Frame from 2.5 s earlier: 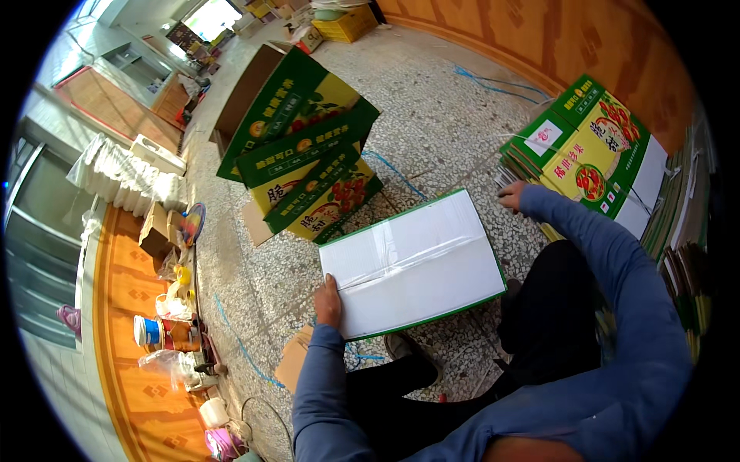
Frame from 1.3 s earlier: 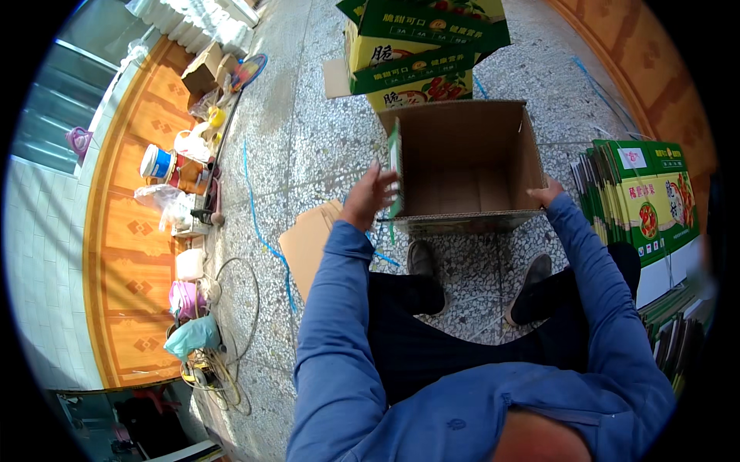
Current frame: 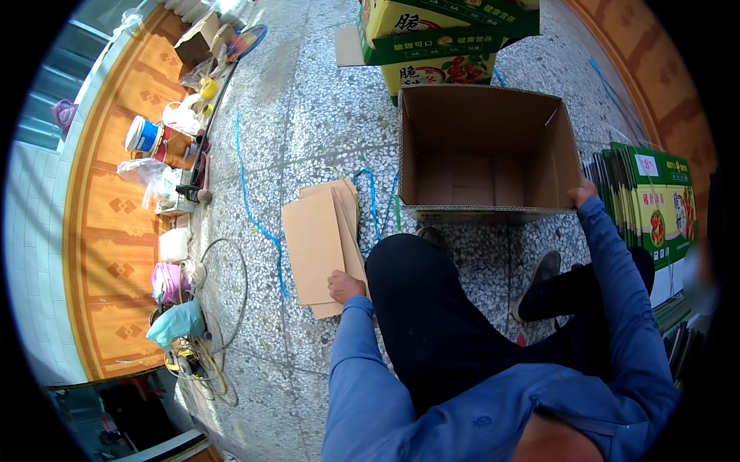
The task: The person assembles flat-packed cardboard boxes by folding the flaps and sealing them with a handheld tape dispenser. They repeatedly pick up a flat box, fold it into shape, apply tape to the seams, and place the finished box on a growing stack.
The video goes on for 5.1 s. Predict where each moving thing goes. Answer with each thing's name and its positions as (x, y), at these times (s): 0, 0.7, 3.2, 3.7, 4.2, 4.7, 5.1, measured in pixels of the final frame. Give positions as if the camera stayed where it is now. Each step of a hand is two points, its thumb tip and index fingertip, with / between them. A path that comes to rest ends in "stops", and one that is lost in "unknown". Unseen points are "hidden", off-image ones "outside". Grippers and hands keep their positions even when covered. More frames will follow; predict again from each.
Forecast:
green and yellow printed cardboard box: (488, 154) (475, 153) hidden outside outside outside outside
brown cardboard insert sheet: (313, 247) (289, 203) hidden hidden hidden hidden hidden
left hand: (350, 280)/(339, 277) (299, 256)/(295, 252) unknown

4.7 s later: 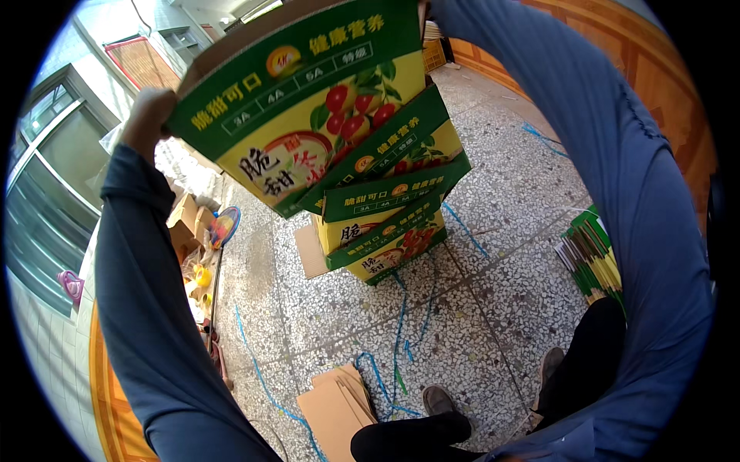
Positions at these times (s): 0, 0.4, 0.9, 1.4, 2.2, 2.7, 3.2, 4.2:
green and yellow printed cardboard box: (301, 104) (322, 117) (312, 105) stops
green and yellow printed cardboard box: (592, 219) (592, 219) (592, 219) (665, 254) (661, 235) (690, 245) (566, 318) (517, 348)
white plastic strap: hidden hidden hidden (659, 266) (640, 246) (658, 220) (531, 282) (520, 251)
left hand: (174, 100)/(177, 112) (227, 85)/(235, 101) (217, 188)/(224, 189) (430, 346)/(424, 338) (438, 340)/(434, 345) (438, 358)/(435, 360) (547, 333)/(531, 328) (508, 346)/(500, 342)
right hand: (409, 26)/(414, 23) (423, 49)/(429, 46) (551, 193)/(549, 185) (638, 327)/(647, 326) (618, 297)/(609, 305) (624, 266)/(626, 275) (534, 400)/(542, 388) (578, 244)/(574, 244)

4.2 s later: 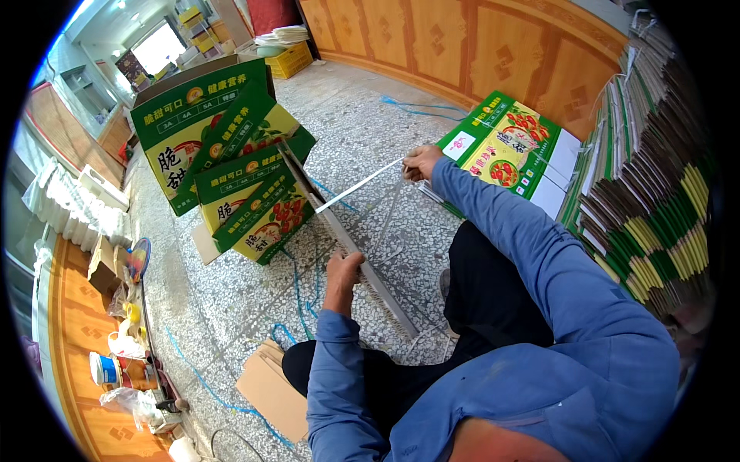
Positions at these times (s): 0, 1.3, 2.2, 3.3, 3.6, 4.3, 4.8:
green and yellow printed cardboard box: (345, 239) (356, 254) (361, 242) (359, 230) (352, 241) stops
left hand: (360, 255)/(356, 257) (308, 212)/(322, 219) (310, 220)/(305, 225) (370, 297)/(362, 299) (371, 284)/(362, 291) (351, 213)/(343, 212) (282, 254)/(270, 246)
right hand: (401, 160)/(400, 162) (583, 293)/(582, 291) (365, 228)/(369, 223) (368, 181)/(373, 179) (371, 187)/(373, 182) (372, 189)/(372, 187) (340, 227)/(342, 209)

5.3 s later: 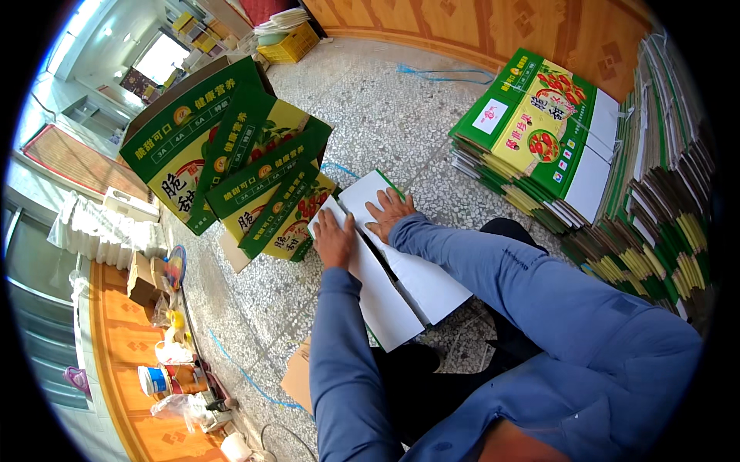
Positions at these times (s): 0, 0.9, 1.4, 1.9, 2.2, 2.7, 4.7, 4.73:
green and yellow printed cardboard box: (385, 263) (394, 271) (387, 270) (391, 268) (400, 263) stops
orange and blue tape dispenser: hidden hidden (529, 255) (525, 260) (508, 227) (354, 218) (351, 212) (349, 210)
nearly empty tape roll: hidden hidden (535, 264) (530, 269) (509, 240) (377, 227) stops
left hand: (351, 217)/(326, 211) (356, 209)/(335, 201) (348, 210)/(328, 202) (348, 211)/(328, 204) (358, 205)/(337, 198) (355, 216)/(345, 202) (309, 279)/(320, 287) (309, 277)/(320, 286)
right hand: (370, 226)/(370, 203) (377, 236)/(372, 205) (536, 257)/(539, 244) (524, 267)/(527, 262) (511, 241)/(517, 238) (368, 221)/(351, 198) stops

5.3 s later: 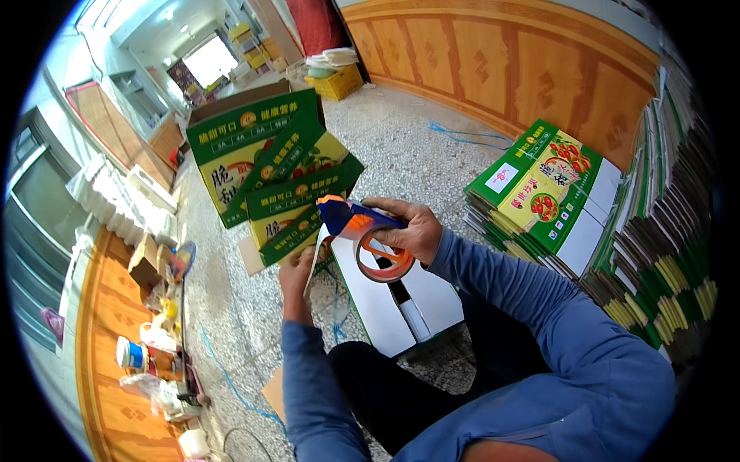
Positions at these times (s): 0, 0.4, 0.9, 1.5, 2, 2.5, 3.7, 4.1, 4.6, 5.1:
orange and blue tape dispenser: (358, 224) (364, 243) (370, 245) (366, 256) (411, 233) (490, 215) (371, 269) (234, 273) (156, 267) (126, 266)
nearly empty tape roll: (384, 255) (389, 270) (391, 275) (377, 287) (351, 301) (314, 346) outside outside (138, 346) (123, 279)
left hand: (305, 257)/(300, 254) (339, 265)/(332, 251) (370, 286)/(351, 266) (363, 291)/(353, 284) (340, 303)/(336, 293) (310, 330)/(311, 321) outside outside (133, 348)/(135, 346) (123, 273)/(125, 275)
right hand: (370, 242)/(362, 209) (381, 253)/(370, 226) (384, 259)/(378, 229) (389, 257)/(381, 243) (419, 227)/(414, 227) (516, 212)/(511, 210) (377, 268)/(381, 273) (234, 274)/(242, 273) (155, 272)/(159, 276) (126, 263)/(129, 264)

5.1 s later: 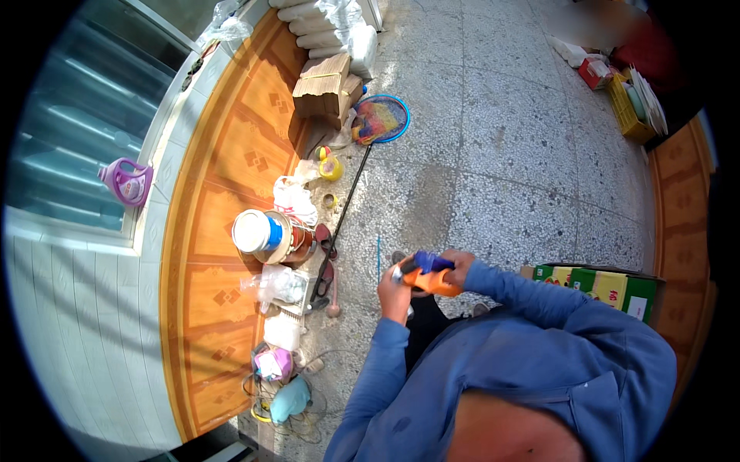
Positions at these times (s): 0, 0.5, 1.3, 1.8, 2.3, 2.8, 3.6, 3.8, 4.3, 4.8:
orange and blue tape dispenser: (429, 274) (397, 175) (384, 174) (373, 167) (372, 172) (368, 152) (312, 128) (308, 126) (321, 111) (336, 157)
nearly empty tape roll: (400, 273) (344, 203) (314, 164) (314, 151) stops
full yellow tape roll: (331, 169) (331, 169) (331, 169) (334, 178) (329, 171) (317, 158) (306, 147) (303, 144) (290, 155) (272, 185)
clear plastic wrapper: hidden (332, 173) (332, 173) (340, 178) (342, 182) (315, 172) (281, 157) (280, 149) (304, 136) (310, 184)
left hand: (410, 270)/(404, 262) (335, 201)/(332, 204) (318, 160)/(318, 160) (333, 169)/(337, 174) (322, 167)/(327, 172) (311, 157)/(312, 160) (299, 145)/(304, 147) (298, 139)/(303, 143) (276, 152)/(284, 154) (254, 180)/(262, 182)
right hand: (439, 278)/(435, 269) (395, 182)/(397, 181) (382, 176)/(386, 176) (370, 167)/(374, 169) (371, 172)/(373, 173) (366, 155)/(369, 154) (305, 133)/(305, 133) (301, 131)/(301, 130) (311, 121)/(313, 118) (334, 159)/(338, 162)

